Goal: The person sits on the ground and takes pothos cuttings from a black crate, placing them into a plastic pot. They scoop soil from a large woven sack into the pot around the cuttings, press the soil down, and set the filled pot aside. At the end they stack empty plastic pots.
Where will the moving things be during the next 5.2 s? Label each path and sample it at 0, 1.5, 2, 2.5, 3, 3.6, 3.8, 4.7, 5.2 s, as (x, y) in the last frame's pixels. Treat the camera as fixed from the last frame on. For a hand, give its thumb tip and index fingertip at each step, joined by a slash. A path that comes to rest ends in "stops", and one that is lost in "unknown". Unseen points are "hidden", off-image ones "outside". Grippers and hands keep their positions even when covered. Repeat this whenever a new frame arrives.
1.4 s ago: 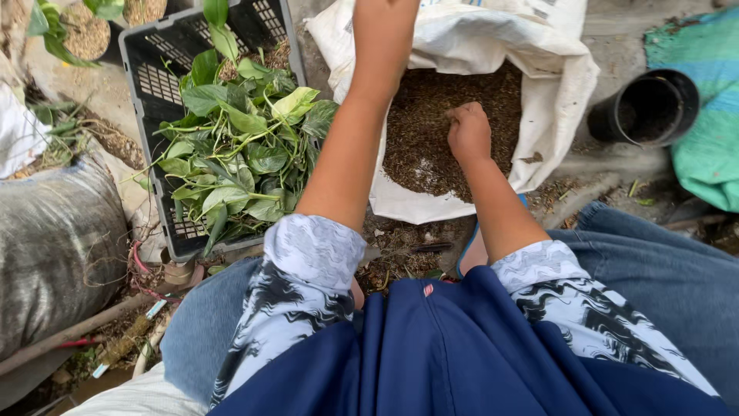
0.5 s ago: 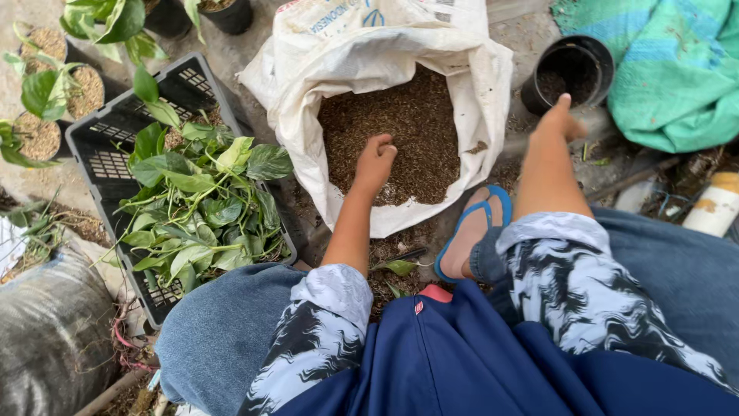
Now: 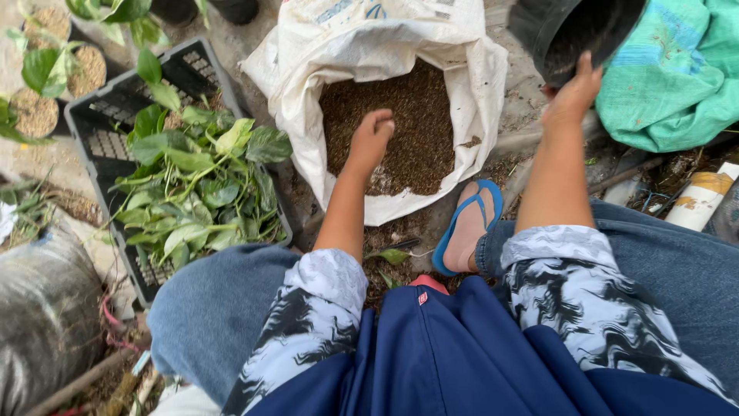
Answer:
black plastic pot: (575, 32) (378, 183) (384, 165) (364, 167) (367, 173) (377, 159) (366, 156) (360, 151) (385, 162)
left hand: (394, 118)/(392, 105) (347, 187)/(348, 168) (357, 166)/(353, 158) (332, 169)/(334, 156) (335, 176)/(335, 162) (348, 165)/(343, 154) (338, 163)/(334, 152) (329, 166)/(326, 154) (359, 173)/(355, 158)
right hand: (589, 41)/(597, 35) (379, 139)/(364, 126) (387, 117)/(385, 104) (395, 104)/(404, 91) (392, 157)/(387, 139) (357, 157)/(351, 136) (378, 122)/(376, 114) (376, 168)/(381, 146) (381, 124)/(380, 121)

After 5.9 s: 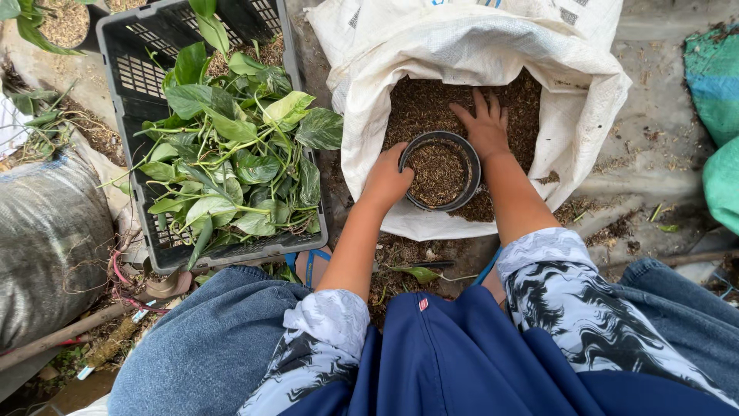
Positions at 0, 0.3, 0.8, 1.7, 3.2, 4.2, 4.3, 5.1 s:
black plastic pot: (439, 171) (440, 171) (433, 185) (375, 263) stops
bunch of pothos cuttings: hidden hidden hidden hidden (323, 94) (128, 158) (128, 152) (161, 115)
left hand: (407, 169)/(404, 143) (415, 160)/(411, 132) (409, 155)/(407, 128) (204, 126)/(191, 94) (324, 138)/(327, 133) (162, 158)/(166, 143) (165, 158)/(168, 142) (199, 143)/(209, 134)
right hand: (449, 135)/(449, 100) (470, 131)/(471, 115) (430, 150)/(422, 136) (283, 123)/(283, 119) (301, 141)/(308, 131) (259, 117)/(255, 108) (256, 103)/(252, 93) (247, 100)/(240, 87)

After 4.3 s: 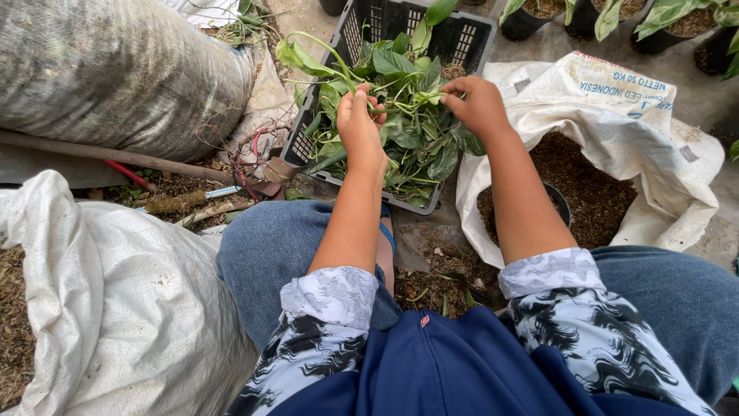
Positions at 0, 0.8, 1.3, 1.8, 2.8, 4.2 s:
bunch of pothos cuttings: (341, 75) (373, 67) (417, 73) (418, 95) (381, 103) (349, 72)
left hand: (360, 93)/(367, 86) (382, 99)/(389, 99) (409, 113)/(414, 116) (415, 131)/(421, 131) (383, 103)/(395, 104) (354, 67)/(364, 72)
right hand: (440, 98)/(441, 90) (487, 83)/(489, 73) (466, 86)/(471, 84) (437, 125)/(436, 115) (442, 216)/(442, 215) (459, 192)/(462, 196)

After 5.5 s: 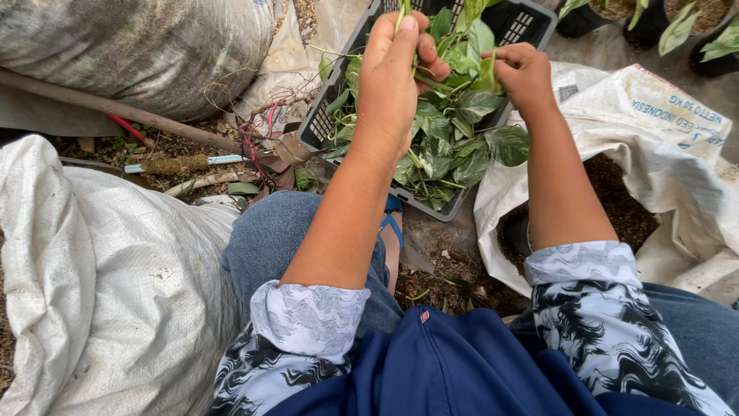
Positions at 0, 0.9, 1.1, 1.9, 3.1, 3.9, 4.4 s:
bunch of pothos cuttings: (404, 12) (483, 62) (490, 70) (378, 29) outside (522, 3) hidden
left hand: (405, 23)/(426, 24) (471, 91)/(478, 101) (483, 105)/(487, 112) (384, 53)/(388, 57) (423, 9)/(431, 14) (524, 57)/(511, 60) outside/(410, 10)
right hand: (491, 63)/(484, 54) outside (585, 1)/outside (508, 76)/(501, 68) (573, 35)/(581, 16) (571, 12)/(583, 6) (533, 48)/(528, 42)

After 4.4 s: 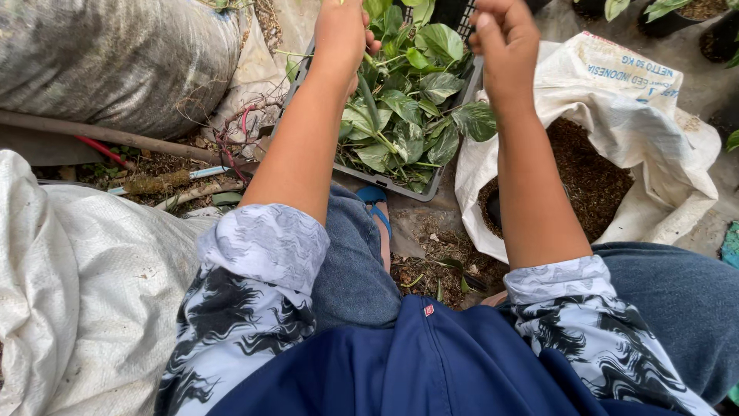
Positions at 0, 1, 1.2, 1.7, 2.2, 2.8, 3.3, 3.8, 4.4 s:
bunch of pothos cuttings: hidden hidden hidden hidden outside (527, 44) (541, 126) (573, 148) (647, 212)
left hand: outside/(361, 4) outside outside/(360, 3) outside/(367, 9) outside (508, 67)/(512, 77) (542, 158)/(543, 156) (582, 182)/(572, 185) (575, 242)/(578, 222)
right hand: (480, 23)/(474, 19) (437, 48)/(427, 26) (468, 36)/(457, 21) (473, 88)/(469, 74) (424, 104)/(436, 100) outside (568, 161)/(567, 153) (599, 199)/(592, 191) (640, 212)/(631, 206)

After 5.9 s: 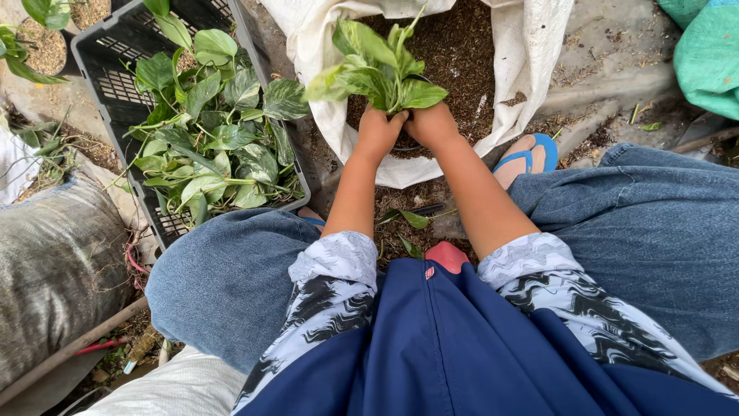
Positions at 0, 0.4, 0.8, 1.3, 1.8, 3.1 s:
right hand: (392, 108)/(389, 84) (423, 98)/(417, 85) (456, 57)/(459, 37) (424, 60)/(445, 18) (443, 104)/(445, 72) (442, 93)/(461, 55)

